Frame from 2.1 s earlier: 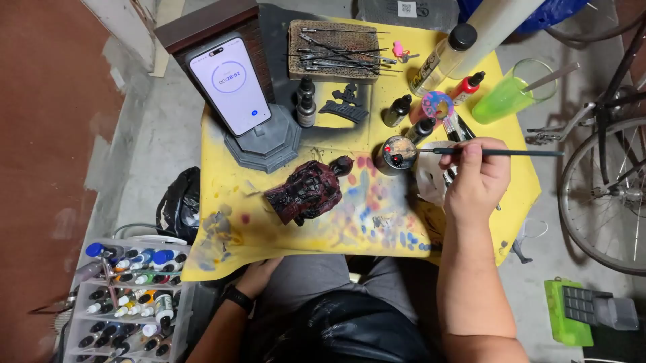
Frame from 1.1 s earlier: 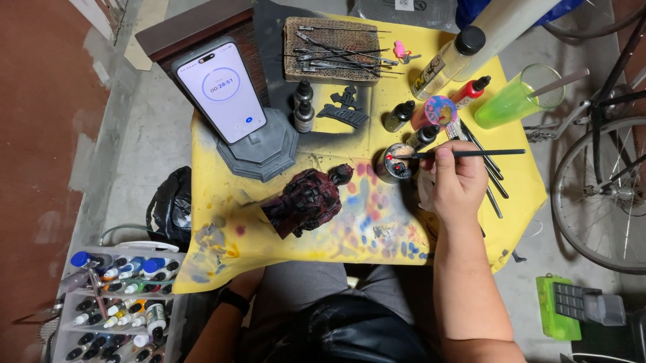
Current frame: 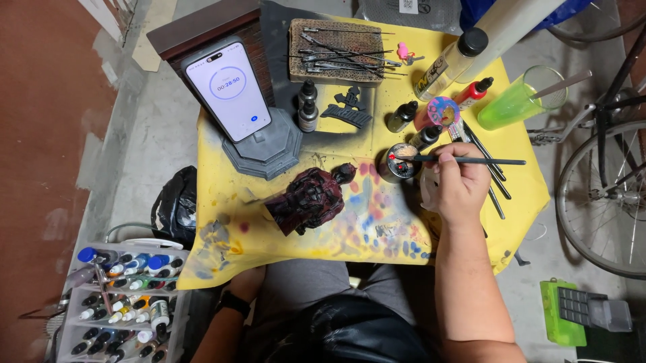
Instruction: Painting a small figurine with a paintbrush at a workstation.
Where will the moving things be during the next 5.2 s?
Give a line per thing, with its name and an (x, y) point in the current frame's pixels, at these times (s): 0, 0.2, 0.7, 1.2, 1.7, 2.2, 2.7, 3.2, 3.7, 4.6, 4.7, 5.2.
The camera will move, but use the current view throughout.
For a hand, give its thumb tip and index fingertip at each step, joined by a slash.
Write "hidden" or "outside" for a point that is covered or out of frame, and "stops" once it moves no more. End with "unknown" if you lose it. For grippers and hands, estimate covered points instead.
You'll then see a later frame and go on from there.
long black fine-tip paintbrush: (460, 160) (461, 162) (460, 164) (482, 155) (466, 163) (482, 170) (473, 221) (434, 234) (398, 224) (481, 209) (479, 204) (485, 199)
left hand: (268, 264)/(272, 273) (265, 268)/(271, 279) (282, 303)/(269, 308) (278, 263)/(265, 247) (314, 232)/(272, 192) (300, 232)/(275, 202) (300, 238)/(276, 213) (297, 241)/(277, 212) (296, 248)/(277, 216) (322, 230)/(300, 200) (323, 223)/(303, 196) (319, 219)/(301, 194)
right hand: (447, 154)/(441, 156) (446, 156)/(442, 156) (447, 160)/(442, 157) (476, 151)/(468, 150) (471, 161)/(463, 156) (476, 166)/(472, 159) (451, 216)/(459, 209) (415, 224)/(417, 209) (359, 223)/(379, 198) (475, 195)/(464, 181) (457, 189)/(464, 184) (467, 194)/(466, 186)

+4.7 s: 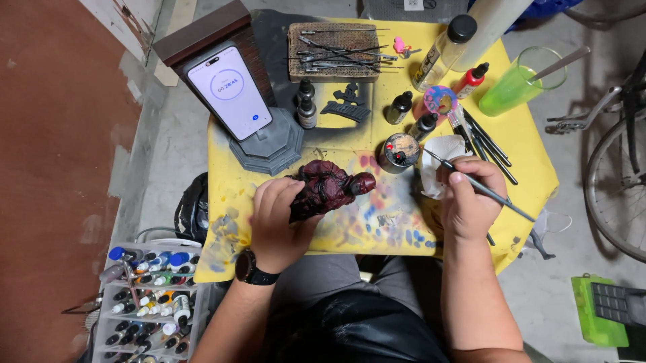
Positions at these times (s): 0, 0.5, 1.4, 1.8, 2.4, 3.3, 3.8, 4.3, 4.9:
long black fine-tip paintbrush: (478, 186) (486, 181) (481, 183) (479, 183) (478, 184) (468, 194) (422, 208) stops
right hand: (455, 172)/(462, 167) (467, 177)/(466, 170) (454, 173)/(458, 169) (453, 173)/(457, 169) (453, 174)/(457, 169) (442, 178)/(444, 173) (401, 188)/(401, 180) (398, 185)/(398, 179) (405, 186)/(403, 180)

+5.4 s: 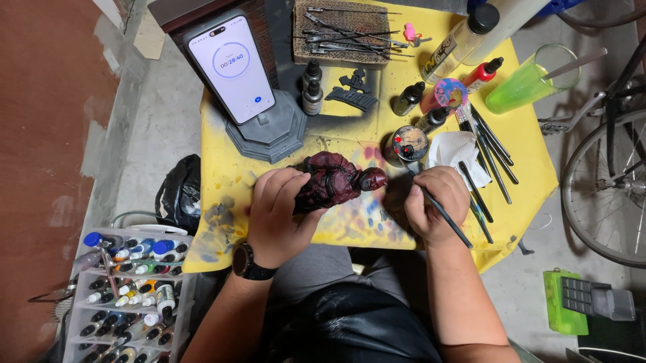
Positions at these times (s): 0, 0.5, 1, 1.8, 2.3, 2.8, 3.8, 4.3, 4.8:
long black fine-tip paintbrush: (435, 204) (455, 209) (479, 225) (495, 222) (479, 215) (501, 229) (506, 239) (475, 214) (487, 219)
right hand: (415, 184)/(415, 179) (435, 191)/(433, 179) (453, 203)/(462, 198) (472, 198)/(470, 201) (458, 193)/(456, 198) (472, 207)/(471, 209) (478, 216)/(483, 213) (455, 196)/(454, 194) (456, 195)/(459, 193)

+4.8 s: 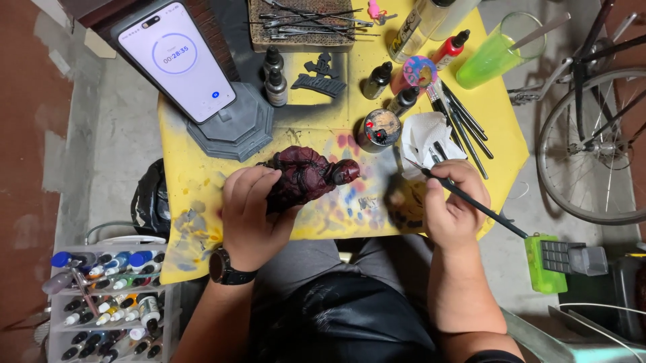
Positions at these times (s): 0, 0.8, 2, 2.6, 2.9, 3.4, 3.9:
long black fine-tip paintbrush: (465, 198) (416, 161) (460, 186) (435, 232) (433, 233) (429, 235) (426, 238)
right hand: (433, 177)/(435, 174) (389, 141)/(390, 138) (444, 188)/(442, 172) (391, 211)/(396, 204) (387, 207)/(390, 204) (380, 209)/(383, 203) (376, 209)/(381, 204)

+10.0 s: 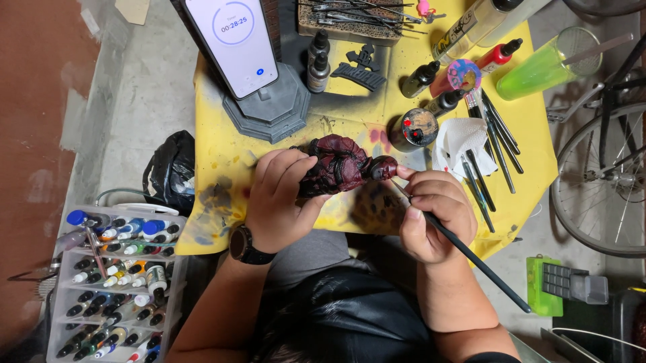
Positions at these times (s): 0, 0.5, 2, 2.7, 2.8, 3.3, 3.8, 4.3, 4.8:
long black fine-tip paintbrush: (458, 243) (457, 242) (457, 243) (457, 243) (456, 242) (458, 243) (466, 238) (476, 242) (480, 232)
left hand: (326, 187)/(316, 159) (327, 186)/(317, 159) (328, 186)/(316, 158) (327, 186)/(316, 159) (327, 186)/(316, 159) (329, 187)/(317, 159) (330, 184)/(314, 156) (331, 187)/(309, 160) (338, 191)/(312, 163)

